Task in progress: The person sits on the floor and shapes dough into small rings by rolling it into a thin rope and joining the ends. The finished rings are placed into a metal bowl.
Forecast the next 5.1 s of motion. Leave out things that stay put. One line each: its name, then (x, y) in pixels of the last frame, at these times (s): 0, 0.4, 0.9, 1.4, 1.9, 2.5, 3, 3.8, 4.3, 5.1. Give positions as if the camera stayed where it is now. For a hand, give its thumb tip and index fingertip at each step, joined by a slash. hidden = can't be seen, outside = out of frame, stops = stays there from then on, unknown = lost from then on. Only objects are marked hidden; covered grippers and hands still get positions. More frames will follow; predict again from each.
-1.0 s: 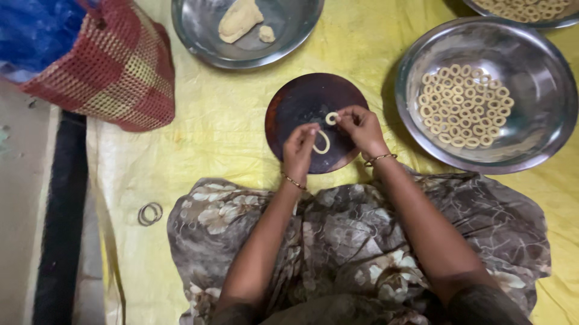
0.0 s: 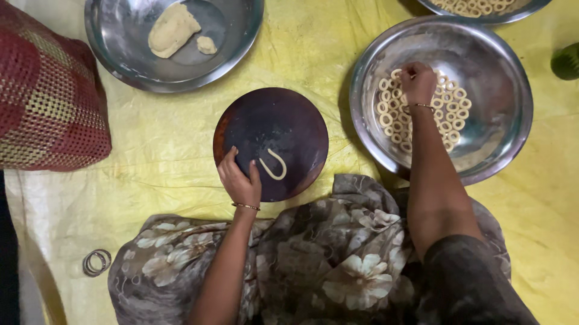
small dough ring: (367, 88) (390, 71) (395, 71) stops
thin dough rope: (279, 175) (279, 175) (279, 175) (279, 175) (279, 175) (285, 178) (300, 152) (290, 160) (268, 151) (272, 153)
left hand: (252, 160)/(234, 148) (254, 159)/(242, 147) (253, 158)/(242, 147) (248, 164)/(246, 156) (238, 189)/(238, 179) (251, 179)/(249, 171) (289, 166)/(288, 160) (280, 166)/(287, 167) (261, 158)/(266, 157) (265, 161)/(268, 156)
right hand: (403, 72)/(405, 68) (396, 70)/(398, 67) (401, 70)/(398, 65) (376, 67)/(376, 56) (294, 171)/(271, 158) (300, 166)/(291, 160) (302, 158)/(297, 151) (298, 150)/(293, 144) (287, 154)/(282, 149) (274, 164)/(274, 161)

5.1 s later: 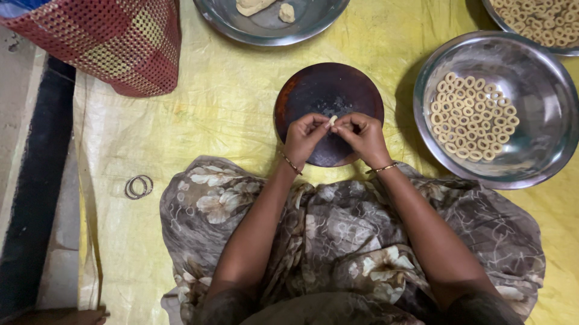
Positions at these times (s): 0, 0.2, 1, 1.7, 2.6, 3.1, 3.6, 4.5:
thin dough rope: (332, 121) (333, 120) (328, 132) (327, 144) (348, 130) (348, 126) (341, 133) (334, 131)
left hand: (328, 125)/(330, 121) (326, 124)/(330, 122) (319, 125)/(327, 132) (328, 139)/(326, 145) (324, 128)/(323, 122) (325, 130)/(321, 122) (340, 130)/(341, 121) (326, 130)/(330, 133)
right hand: (337, 129)/(336, 126) (335, 127)/(337, 127) (343, 122)/(342, 113) (333, 146)/(329, 140) (353, 125)/(348, 122) (353, 122)/(351, 118) (346, 127)/(345, 116) (343, 129)/(341, 119)

